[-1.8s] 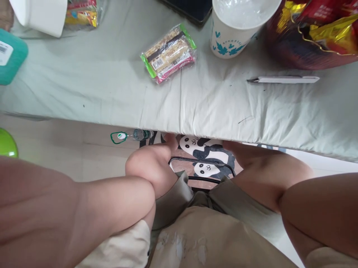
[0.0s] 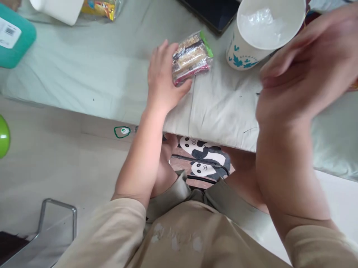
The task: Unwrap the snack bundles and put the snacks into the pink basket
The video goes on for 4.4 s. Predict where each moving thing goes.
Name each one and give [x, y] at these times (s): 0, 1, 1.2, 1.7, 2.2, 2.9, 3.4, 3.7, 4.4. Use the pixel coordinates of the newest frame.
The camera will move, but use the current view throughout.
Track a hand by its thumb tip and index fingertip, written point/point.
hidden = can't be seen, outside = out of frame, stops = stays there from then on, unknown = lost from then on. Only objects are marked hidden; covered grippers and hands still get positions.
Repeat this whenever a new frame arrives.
plastic-wrapped pink and green snack bundle: [190, 57] [200, 78] [192, 75] [191, 79] [207, 94] [202, 88] [206, 82] [199, 68] [200, 92]
white utility knife: hidden [284, 103] [282, 101] [232, 117] [226, 106] [259, 92] [240, 89] [227, 103] [272, 105]
left hand: [190, 77]/[182, 47] [206, 81]/[203, 78] [204, 70]/[203, 73] [199, 76]/[196, 65] [212, 99]/[213, 65] [204, 101]/[210, 83] [208, 96]/[213, 89] [213, 86]/[204, 77] [205, 70]/[197, 65]

